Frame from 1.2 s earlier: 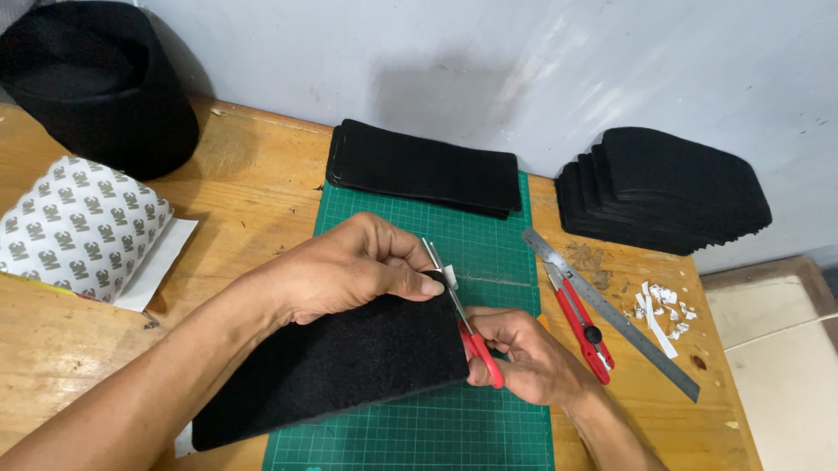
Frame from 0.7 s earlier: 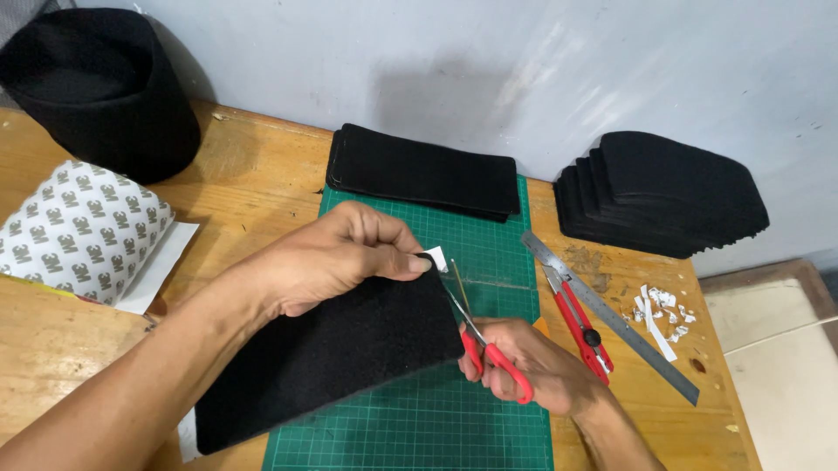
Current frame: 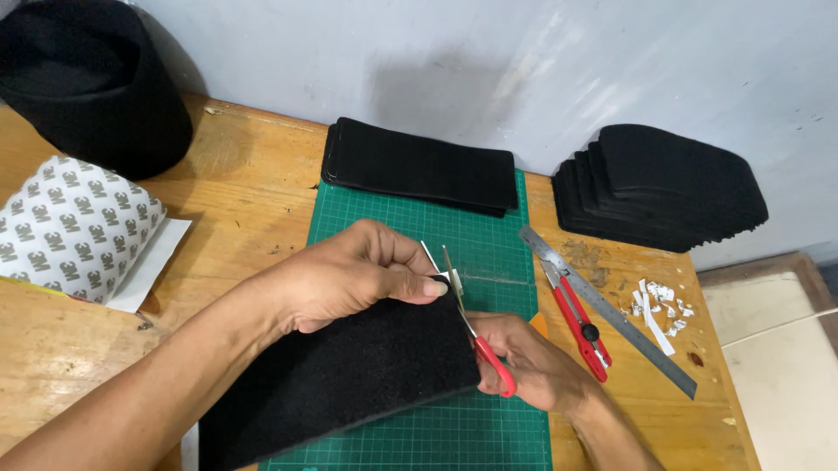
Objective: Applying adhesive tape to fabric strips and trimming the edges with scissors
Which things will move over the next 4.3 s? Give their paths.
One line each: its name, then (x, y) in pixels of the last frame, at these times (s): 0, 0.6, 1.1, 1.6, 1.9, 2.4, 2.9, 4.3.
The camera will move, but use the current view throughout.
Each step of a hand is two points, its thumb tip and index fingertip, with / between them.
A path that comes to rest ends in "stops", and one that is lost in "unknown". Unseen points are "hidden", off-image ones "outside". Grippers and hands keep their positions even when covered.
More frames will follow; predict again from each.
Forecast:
black fabric strip with white tape backing: (343, 369) (340, 365) (333, 359) (329, 355) (325, 353) (323, 349) (328, 350) (323, 340)
left hand: (441, 292)/(433, 299) (436, 294)/(431, 299) (429, 293)/(427, 298) (429, 294)/(425, 299) (428, 294)/(426, 298) (429, 292)/(416, 304) (427, 282)/(424, 281) (428, 297)/(400, 245)
right hand: (470, 374)/(498, 371) (469, 379)/(495, 372) (461, 375)/(472, 381) (460, 374)/(473, 379) (460, 371)/(473, 377) (474, 367)/(478, 379) (475, 375)/(483, 376) (479, 371)/(488, 379)

